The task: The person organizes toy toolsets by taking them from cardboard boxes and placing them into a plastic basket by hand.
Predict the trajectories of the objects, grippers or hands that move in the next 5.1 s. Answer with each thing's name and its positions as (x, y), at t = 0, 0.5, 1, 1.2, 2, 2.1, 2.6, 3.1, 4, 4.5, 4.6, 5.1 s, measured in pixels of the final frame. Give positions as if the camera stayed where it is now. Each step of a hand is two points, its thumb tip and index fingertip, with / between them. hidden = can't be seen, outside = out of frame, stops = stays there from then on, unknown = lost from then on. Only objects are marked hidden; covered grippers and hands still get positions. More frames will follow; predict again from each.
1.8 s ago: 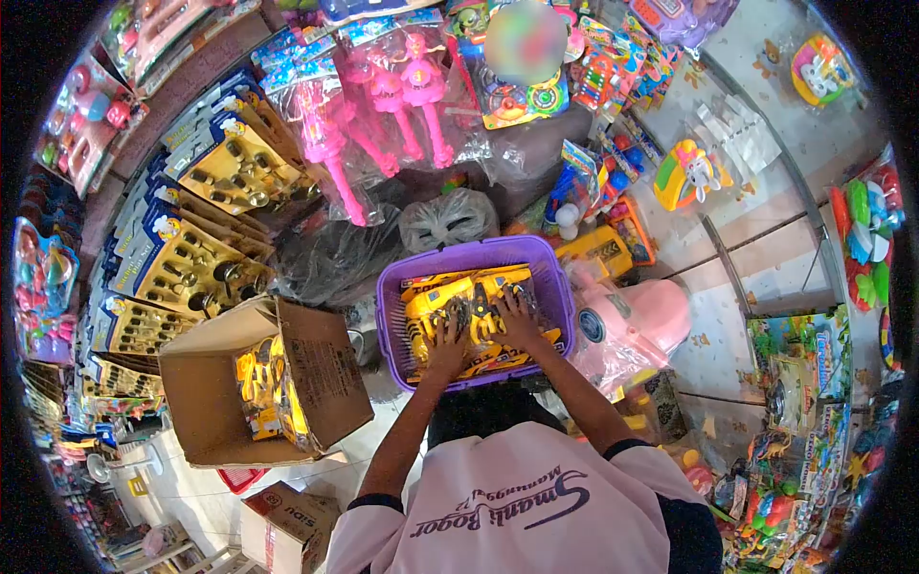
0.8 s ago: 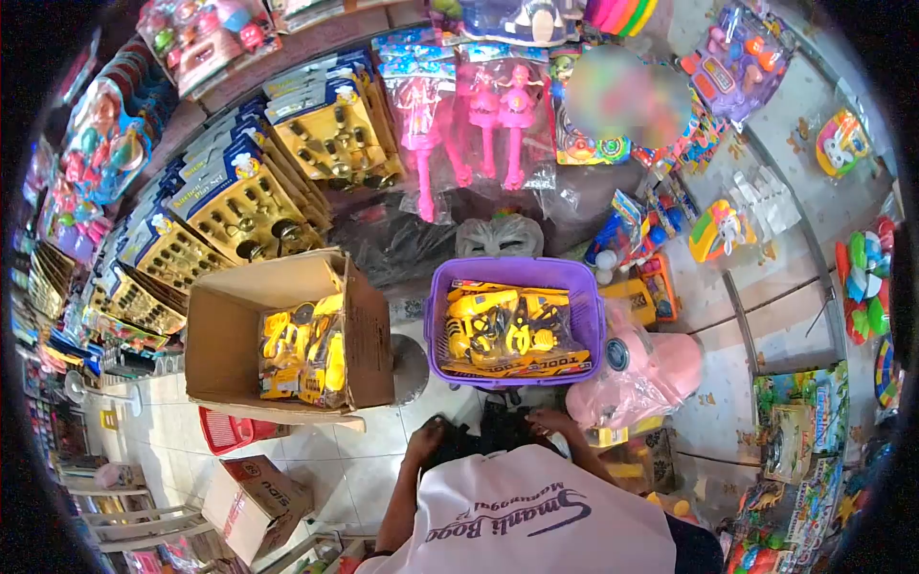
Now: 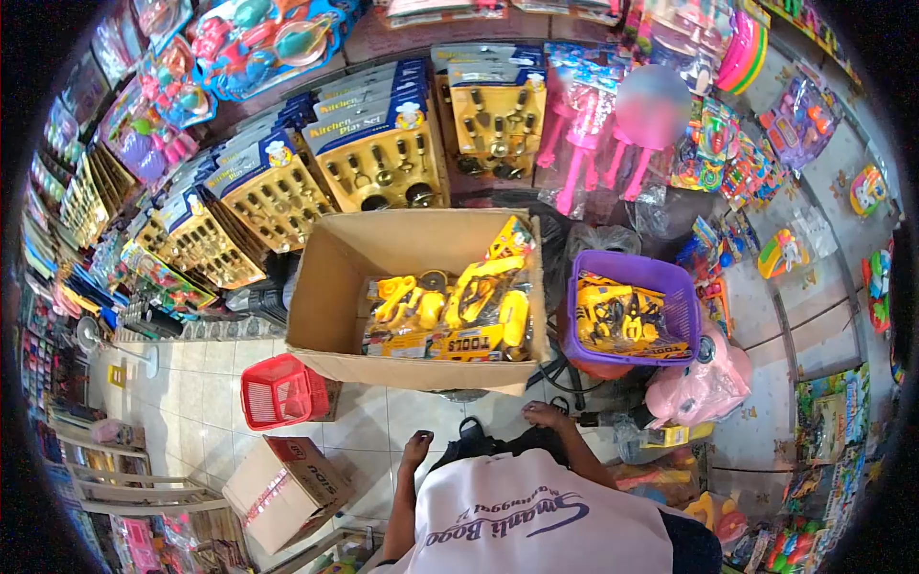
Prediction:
yellow toy tool pack with grinder: (468, 319) (468, 319) (468, 319) (474, 316) (459, 319) (456, 316) (429, 305) (406, 276) (348, 330) (351, 327) (353, 326) (345, 325)
yellow toy tool pack with drill: (497, 280) (497, 280) (497, 280) (497, 280) (497, 280) (497, 280) (497, 280) (492, 285) (484, 292) (496, 297) (497, 297) (484, 299)
left hand: (430, 434)/(429, 432) (396, 392)/(416, 370) (464, 357)/(469, 333) (467, 362)/(476, 330) (443, 317)/(438, 310) (437, 315)/(429, 310) (384, 292)/(376, 274) (334, 312)/(329, 271) (276, 326)/(286, 312) (278, 320)/(288, 308) (281, 319)/(289, 307) (272, 322)/(282, 310)
right hand: (521, 414)/(522, 414) (555, 336)/(563, 330) (506, 361)/(488, 326) (509, 358)/(486, 325) (473, 306)/(477, 302) (464, 306)/(470, 294) (450, 289)/(458, 271) (484, 232)/(483, 215) (455, 322)/(461, 294) (512, 346)/(495, 321) (511, 340)/(493, 317) (489, 338)/(475, 316)

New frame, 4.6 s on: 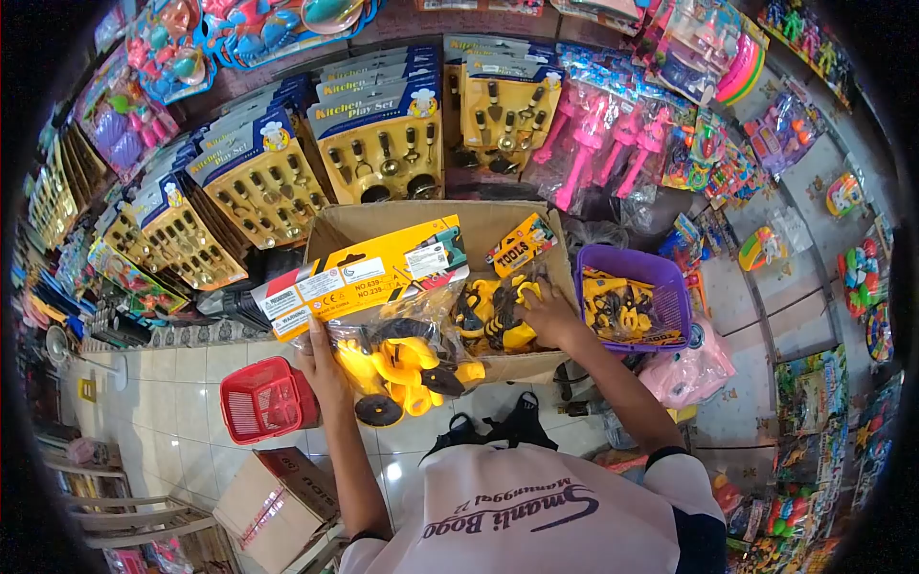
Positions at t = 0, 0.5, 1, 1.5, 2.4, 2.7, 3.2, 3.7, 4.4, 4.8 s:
yellow toy tool pack with grinder: (385, 327) (374, 327) (355, 326) (399, 321) (396, 325) (390, 329) (435, 322) (563, 285) (663, 257) (653, 262)
yellow toy tool pack with drill: (511, 291) (506, 294) (513, 263) (518, 245) (433, 310) (432, 315) (502, 322) (629, 297) (709, 268) (700, 276)
left hand: (311, 324)/(317, 309) (300, 327)/(307, 312) (279, 339)/(283, 325) (326, 299)/(336, 286) (372, 309)/(363, 280) (366, 314)/(356, 293) (426, 323)/(407, 292) (549, 256)/(526, 248) (657, 225)/(658, 230) (647, 234)/(646, 236)
right hand: (538, 333)/(519, 311) (526, 332)/(512, 311) (558, 272)/(563, 245) (588, 310)/(614, 273) (486, 382)/(484, 354) (517, 318)/(516, 289) (581, 271)/(561, 258) (704, 263)/(689, 256) (750, 242)/(738, 238) (740, 258)/(729, 255)

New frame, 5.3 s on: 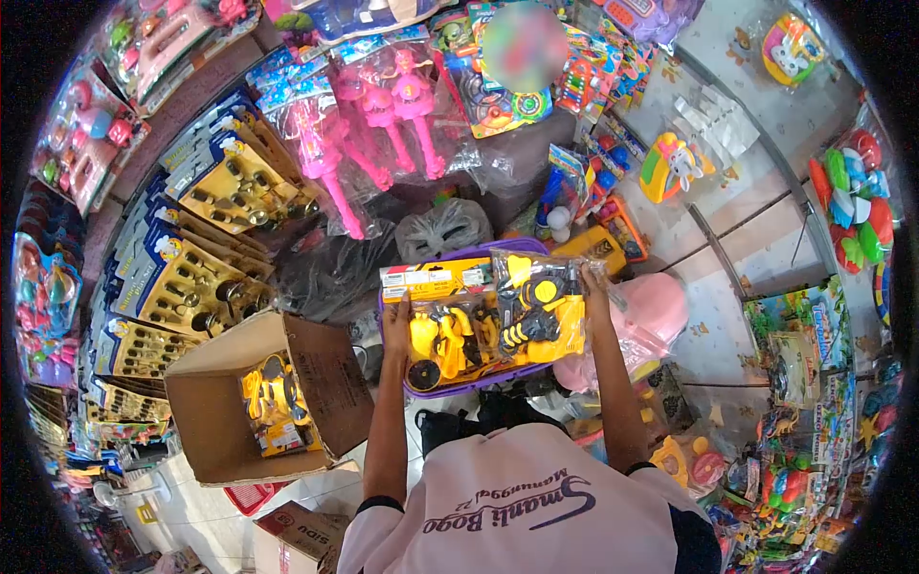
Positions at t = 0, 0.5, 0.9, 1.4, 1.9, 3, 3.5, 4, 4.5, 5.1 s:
yellow toy tool pack with drill: (538, 307) (526, 315) (510, 310) (509, 306) (503, 305) (495, 308) stops
left hand: (405, 295)/(411, 297) (413, 300)/(387, 286) (448, 307)/(429, 285) (468, 299)/(466, 282) (479, 312)/(469, 290) (455, 331)/(434, 303) (466, 347)/(439, 314) (465, 361)/(439, 315) (442, 421)/(441, 416) (411, 460)/(410, 456)
right hand: (587, 264)/(580, 259) (558, 272)/(554, 269) (541, 268)/(532, 265) (528, 271)/(525, 263) (520, 297)/(534, 272) (491, 323)/(495, 296) (492, 345)/(503, 302) (489, 349)/(506, 302) (531, 382)/(529, 383) (492, 424)/(496, 423)

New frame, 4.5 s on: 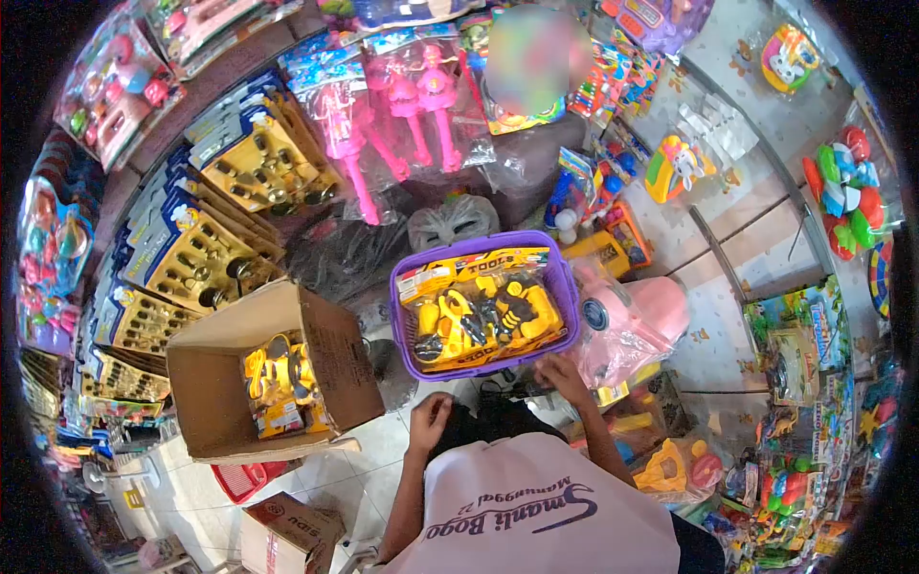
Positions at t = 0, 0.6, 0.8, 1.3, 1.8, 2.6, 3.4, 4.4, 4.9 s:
yellow toy tool pack with wrench: (271, 390) (271, 390) (271, 390) (271, 390) (271, 390) (269, 382) (256, 395) (222, 401) (200, 387)
yellow toy tool pack with wrench: (307, 385) (307, 385) (307, 385) (307, 385) (307, 385) (308, 379) (277, 393) (263, 398) (257, 401)
left hand: (448, 402)/(447, 398) (411, 449)/(409, 446) (386, 468)/(382, 462) (320, 481)/(324, 477) (219, 473)/(228, 460) (289, 417)/(292, 374) (257, 404)/(266, 371) (165, 410)/(164, 392) (148, 406)/(149, 394)
right hand: (538, 367)/(535, 368) (494, 417)/(497, 416) (460, 420)/(465, 419) (396, 444)/(399, 440) (299, 498)/(311, 489) (331, 401)/(300, 364) (271, 379)/(275, 367) (210, 383)/(213, 378) (260, 387)/(271, 370)

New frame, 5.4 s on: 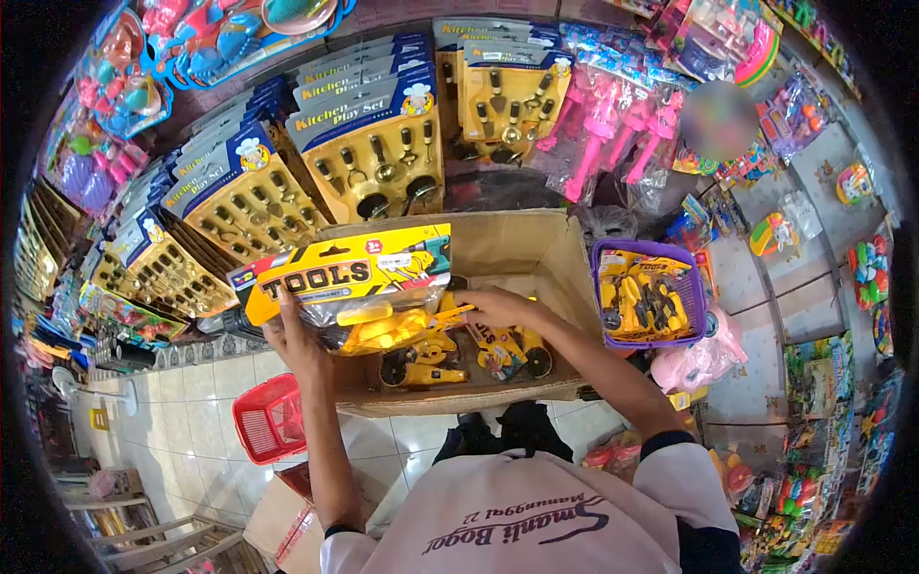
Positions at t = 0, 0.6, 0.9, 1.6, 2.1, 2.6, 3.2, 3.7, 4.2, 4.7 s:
yellow toy tool pack with wrench: (359, 290) (338, 240) (331, 216) (671, 230) (736, 339) (748, 331) (738, 269) (702, 216) (677, 212) (687, 219)
yellow toy tool pack with wrench: (438, 324) (530, 300) (579, 292) (767, 361) (762, 349) (757, 342) (747, 283) (746, 254) (701, 274) (693, 285)
left hand: (279, 293)/(274, 277) (252, 268)/(260, 248) (236, 259)/(252, 228) (639, 213)/(626, 185) (729, 294)/(727, 290) (755, 303)/(752, 292) (739, 219)/(737, 224) (696, 172)/(694, 179) (670, 171)/(665, 176) (679, 181)/(678, 188)
right hand: (462, 317)/(460, 306) (597, 264)/(596, 256) (691, 269)/(686, 261) (846, 371)/(842, 357) (808, 355)/(803, 348) (789, 343)/(787, 338) (755, 302)/(754, 289) (752, 279)/(755, 267) (708, 295)/(707, 289) (724, 307)/(717, 302)

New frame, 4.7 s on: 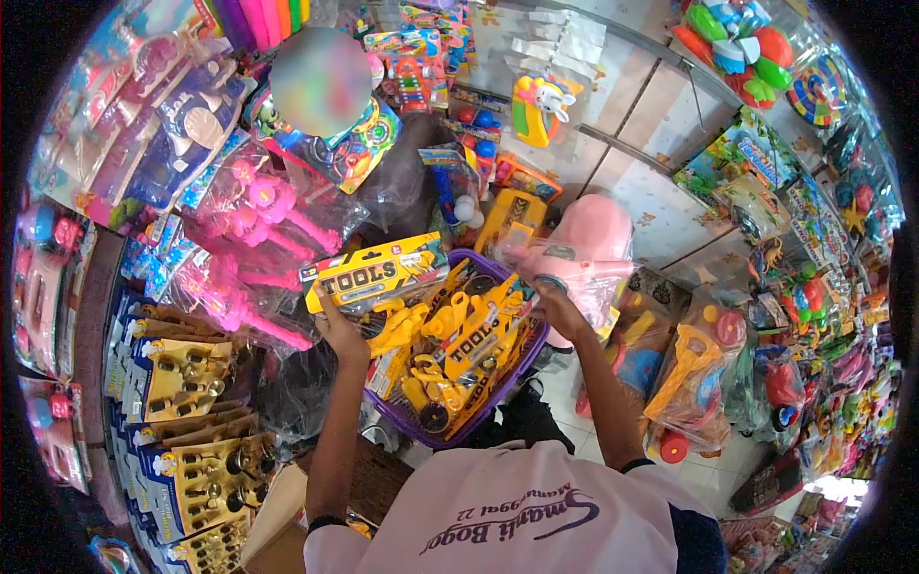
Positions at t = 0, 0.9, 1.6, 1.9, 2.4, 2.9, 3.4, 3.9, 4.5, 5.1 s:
yellow toy tool pack with wrench: (382, 296) (394, 292) (397, 276) (380, 275) (375, 278) (375, 278) (365, 277) (372, 279) (386, 286) (458, 317)
yellow toy tool pack with wrench: (474, 324) (492, 335) (486, 330) (475, 329) (473, 317) (472, 320) (465, 315) (471, 321) (475, 314) (501, 362)
left hand: (320, 291)/(335, 282) (324, 286)/(338, 277) (330, 270)/(346, 264) (310, 275)/(325, 264) (305, 280)/(317, 267) (307, 277)/(321, 269) (299, 282)/(313, 271) (301, 285)/(315, 273) (311, 294)/(326, 281) (373, 325)/(390, 302)
right hand: (540, 289)/(529, 286) (554, 353)/(547, 329) (483, 320)/(487, 310) (475, 310)/(478, 302) (466, 307)/(466, 293) (464, 307)/(471, 294) (460, 295)/(460, 284) (461, 327)/(470, 295) (469, 323)/(474, 292) (505, 329)/(501, 298)

